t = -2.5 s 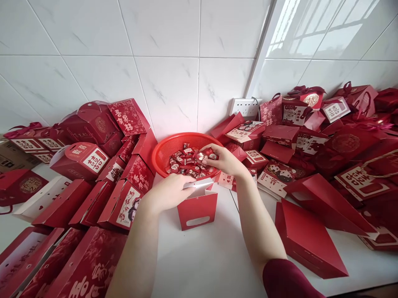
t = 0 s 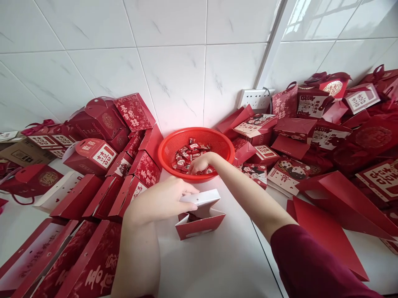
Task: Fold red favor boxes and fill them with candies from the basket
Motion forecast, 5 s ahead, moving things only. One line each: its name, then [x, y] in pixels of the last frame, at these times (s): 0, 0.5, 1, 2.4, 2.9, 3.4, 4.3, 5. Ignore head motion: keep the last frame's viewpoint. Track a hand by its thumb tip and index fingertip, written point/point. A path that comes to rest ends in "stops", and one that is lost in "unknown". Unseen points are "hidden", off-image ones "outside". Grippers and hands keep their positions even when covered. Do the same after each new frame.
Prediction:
red favor box with oval window: [200, 218] [198, 210] [196, 207] hidden [209, 209] [208, 200] [210, 216] [209, 203]
red candy packet: hidden hidden hidden hidden [222, 255] [224, 191] [224, 161] hidden
left hand: [195, 207]/[198, 212] [187, 205]/[189, 207] [190, 192]/[183, 198] unknown

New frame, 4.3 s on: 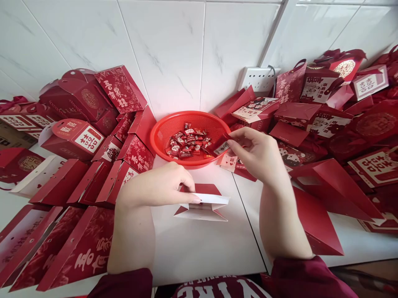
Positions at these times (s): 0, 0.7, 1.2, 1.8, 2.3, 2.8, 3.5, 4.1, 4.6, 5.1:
red favor box with oval window: [202, 204] [201, 190] [214, 182] [215, 177] [213, 181] [216, 184] [211, 184] [214, 195] [213, 191] [218, 187]
dark red candy packet with lettering: hidden hidden hidden hidden [181, 129] [198, 146] [230, 146] hidden hidden hidden
left hand: [199, 200]/[189, 208] [182, 148]/[183, 145] [188, 128]/[183, 128] [182, 139]/[179, 139] [181, 131]/[177, 133] [196, 144]/[198, 148] [204, 176]/[203, 180] [205, 207]/[204, 200] [185, 136]/[183, 140] unknown
right hand: [231, 143]/[228, 140] [216, 172]/[213, 175] [227, 161]/[229, 165] [227, 159]/[228, 162] [230, 164]/[226, 164] [227, 146]/[224, 152] [240, 142]/[238, 146] [225, 162]/[219, 158] [232, 176]/[220, 186] [239, 176]/[230, 187]

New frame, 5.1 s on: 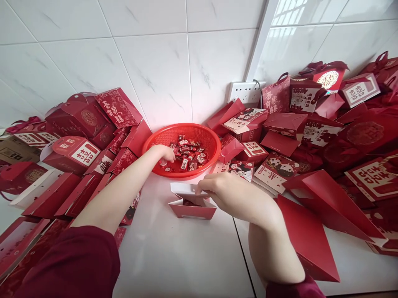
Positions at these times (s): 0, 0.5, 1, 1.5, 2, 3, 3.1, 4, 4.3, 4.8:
red favor box with oval window: [192, 203] [193, 201] [193, 201] [193, 205] [192, 209] [194, 214] [192, 215] [197, 194] stops
red candy with round white label: hidden hidden [175, 149] [173, 179] [177, 202] hidden hidden hidden hidden hidden
right hand: [215, 192]/[205, 203] [216, 193]/[205, 199] [214, 189]/[205, 194] unknown

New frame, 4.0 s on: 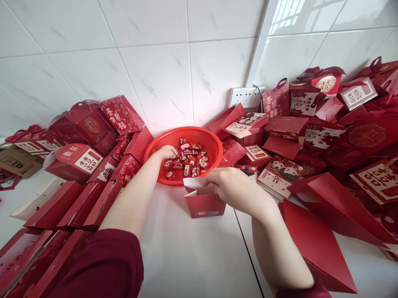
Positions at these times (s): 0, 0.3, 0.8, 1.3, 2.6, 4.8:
red favor box with oval window: [205, 199] [205, 197] [205, 197] [207, 196] [207, 210] [189, 198]
red and white candy packet: hidden hidden [185, 147] [184, 139] [204, 208] hidden
left hand: [182, 151]/[180, 152] [185, 157]/[183, 157] [187, 147]/[184, 147] [180, 139]/[183, 137] [194, 216]/[191, 217] [180, 195]/[166, 210]
right hand: [219, 182]/[206, 187] [222, 180]/[207, 186] [223, 181]/[209, 187] [215, 175]/[209, 179] [220, 200]/[215, 203] [209, 198]/[203, 200]

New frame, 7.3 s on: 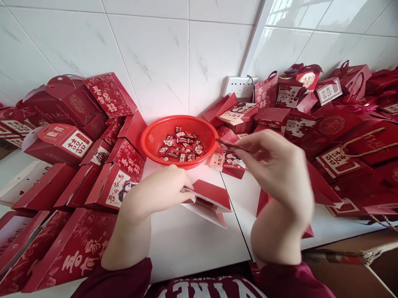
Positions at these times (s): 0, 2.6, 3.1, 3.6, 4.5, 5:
red favor box with oval window: hidden [196, 193] [196, 193] [192, 186] [185, 174] [184, 187]
red candy with round white label: hidden [193, 146] [205, 151] [210, 171] [204, 206] hidden

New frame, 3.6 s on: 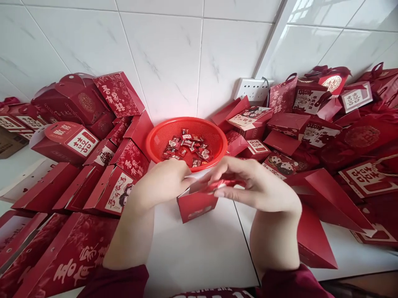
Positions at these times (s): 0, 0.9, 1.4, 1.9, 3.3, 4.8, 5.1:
red favor box with oval window: [198, 199] [191, 184] [189, 197] [190, 190] [194, 190] [208, 217] [208, 213]
red candy with round white label: [221, 185] [211, 225] hidden hidden hidden hidden hidden
right hand: [219, 195]/[215, 189] [215, 227]/[207, 230] [213, 154]/[214, 154] [186, 135]/[187, 134] [205, 174]/[198, 167] [226, 160]/[221, 160] [223, 159]/[219, 159]

